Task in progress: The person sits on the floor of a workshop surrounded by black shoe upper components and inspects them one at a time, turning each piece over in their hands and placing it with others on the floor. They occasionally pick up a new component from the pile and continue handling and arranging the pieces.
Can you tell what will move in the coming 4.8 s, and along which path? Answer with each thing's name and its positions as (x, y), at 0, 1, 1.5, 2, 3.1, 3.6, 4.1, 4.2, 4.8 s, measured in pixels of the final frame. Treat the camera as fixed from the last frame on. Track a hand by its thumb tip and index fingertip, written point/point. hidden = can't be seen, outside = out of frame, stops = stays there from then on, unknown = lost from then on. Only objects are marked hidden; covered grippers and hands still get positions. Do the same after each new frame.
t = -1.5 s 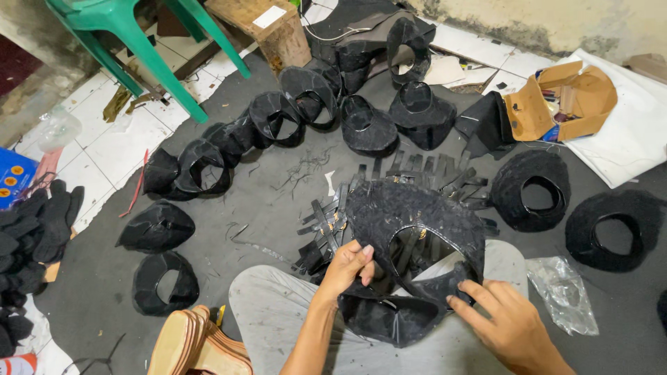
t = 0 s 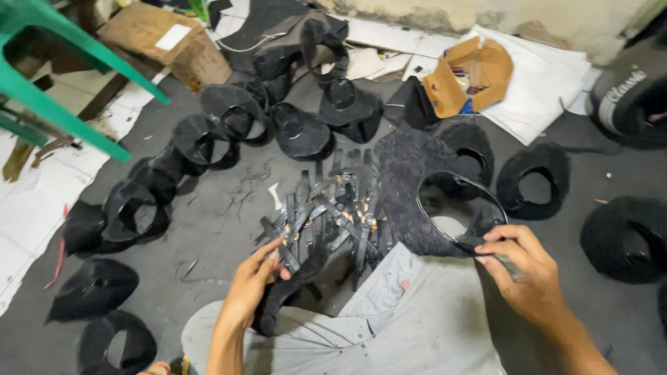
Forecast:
black shoe upper: (432, 198) outside outside outside outside outside hidden hidden hidden
black shoe upper: (290, 290) (421, 322) (432, 278) (415, 266) (426, 245) outside outside hidden hidden
left hand: (276, 256)/(281, 239) (378, 312)/(380, 277) (378, 291)/(382, 261) (366, 286)/(364, 265) (385, 279)/(369, 245) (340, 288)/(339, 262) (344, 280)/(345, 260) (348, 268)/(351, 250) (303, 137)/(295, 105)
right hand: (483, 259)/(484, 249) outside (466, 284)/(456, 268) (471, 252)/(447, 237) (464, 298)/(464, 285) outside (605, 280)/(635, 264) (538, 259)/(555, 240) (398, 243)/(398, 233)

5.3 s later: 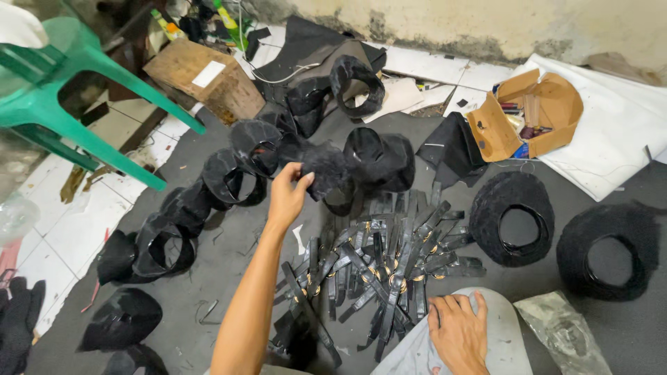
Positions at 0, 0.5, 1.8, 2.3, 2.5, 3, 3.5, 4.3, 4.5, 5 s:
black shoe upper: (379, 158) (359, 237) (419, 277) (443, 362) (368, 298) (344, 283) (351, 280) (437, 325) (444, 315) (336, 350)
black shoe upper: (321, 172) (321, 275) (508, 306) outside (585, 355) (555, 345) (562, 339) outside outside outside
left hand: (314, 171)/(310, 167) (288, 298)/(287, 293) (311, 328)/(300, 304) (428, 363)/(454, 324) (342, 297)/(343, 265) (308, 282)/(292, 254) (309, 286)/(298, 250) (366, 348)/(361, 306) (359, 340)/(371, 316) (259, 356)/(281, 353)
right hand: (433, 310)/(432, 299) (369, 359)/(397, 300) (561, 334)/(542, 327) outside outside/(609, 366) outside/(637, 358) outside (455, 368)/(451, 345) outside/(471, 371) outside

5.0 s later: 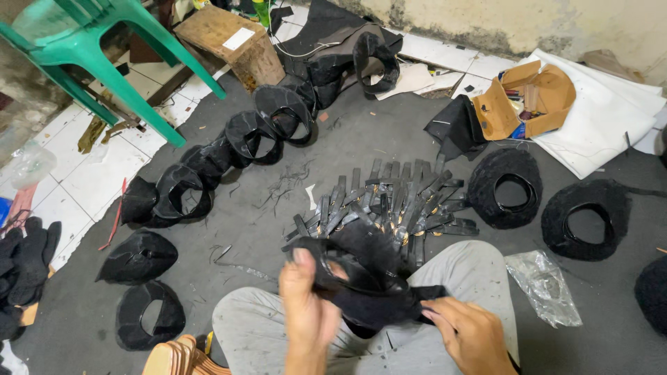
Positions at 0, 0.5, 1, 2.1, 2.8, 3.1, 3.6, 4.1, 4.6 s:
black shoe upper: (349, 279) (256, 255) (371, 289) (400, 270) (410, 267) (412, 265) (401, 256) (514, 262) outside
black shoe upper: (422, 304) (542, 297) (509, 286) (438, 366) (438, 366) (438, 366) (438, 366) (438, 366) (441, 358)
left hand: (297, 256)/(314, 256) (241, 252)/(234, 236) (382, 295)/(385, 269) (370, 270)/(373, 248) (344, 251)/(368, 247) (329, 251)/(385, 248) (375, 270)/(389, 244) (396, 295)/(394, 263) (391, 331)/(412, 311)
right hand: (430, 318)/(427, 302) (562, 291)/(571, 281) (547, 274)/(551, 265) (481, 320)/(453, 270) (463, 304)/(476, 254) (468, 290)/(463, 253) (463, 288)/(456, 261) (523, 315)/(525, 306) outside

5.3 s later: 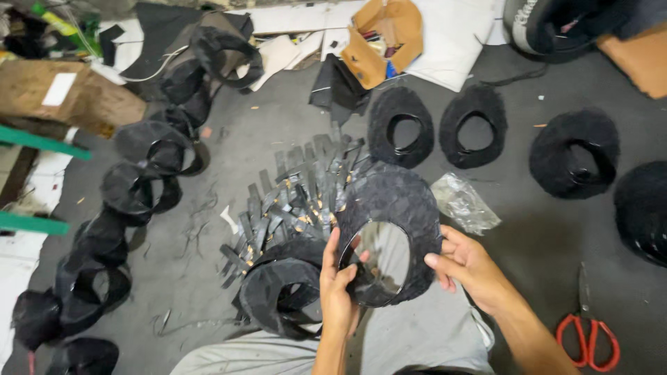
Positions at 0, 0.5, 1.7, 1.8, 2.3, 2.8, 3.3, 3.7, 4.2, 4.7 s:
black shoe upper: (388, 234) (380, 231) (487, 187) (570, 168) outside hidden hidden hidden hidden hidden
black shoe upper: (283, 297) (283, 297) (283, 297) (294, 289) (284, 297) (284, 295) (312, 270) (317, 254) (317, 258) (329, 243)
left hand: (352, 272)/(333, 231) (337, 266)/(339, 240) (299, 273)/(282, 251) (277, 282)/(246, 262) (269, 284)/(223, 278) (248, 299)/(247, 285) (259, 280)/(249, 263) (269, 274)/(274, 262) (263, 275)/(270, 261) (231, 274)/(272, 240)
right hand: (432, 252)/(426, 223) (422, 249)/(407, 227) (523, 222)/(529, 214) (592, 216)/(599, 211) (664, 222)/outside (427, 244)/(424, 234) (368, 299)/(353, 297) (370, 306)/(355, 296) (373, 312)/(355, 302) (376, 291)/(374, 280)

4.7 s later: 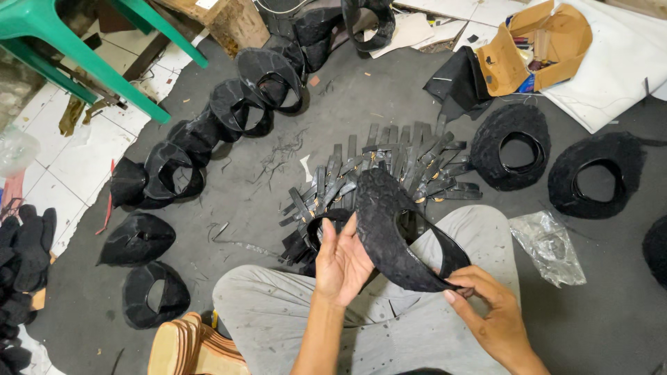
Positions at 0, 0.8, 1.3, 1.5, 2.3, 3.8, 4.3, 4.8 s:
black shoe upper: (404, 231) (400, 239) (398, 242) (405, 239) outside hidden hidden hidden
left hand: (325, 218)/(372, 204) (353, 226)/(361, 213) (348, 229)/(353, 214) (350, 228)/(356, 212) (344, 242)/(363, 232) (327, 261)/(334, 248) (334, 192)/(341, 182) (370, 33)/(370, 10)
right hand: (446, 296)/(448, 284) (445, 316)/(433, 298) (445, 320)/(433, 300) (442, 311)/(440, 296) outside (474, 251)/(511, 278) (454, 211)/(510, 196) (462, 185)/(474, 162)

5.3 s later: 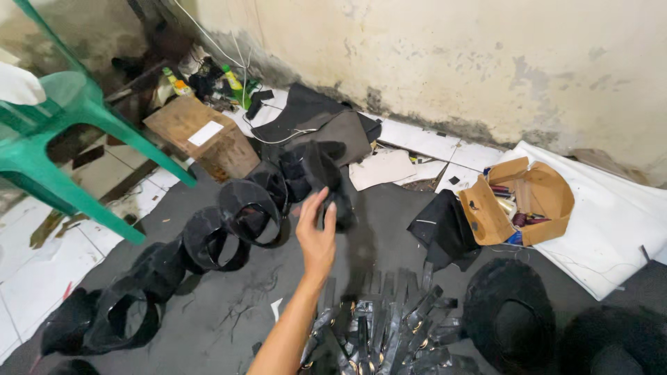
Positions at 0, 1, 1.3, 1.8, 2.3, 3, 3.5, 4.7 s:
black shoe upper: (325, 185) outside outside outside (450, 364) outside outside outside
left hand: (333, 200)/(326, 181) outside outside outside outside outside outside outside
right hand: (453, 373)/(458, 334) outside outside outside outside outside outside outside

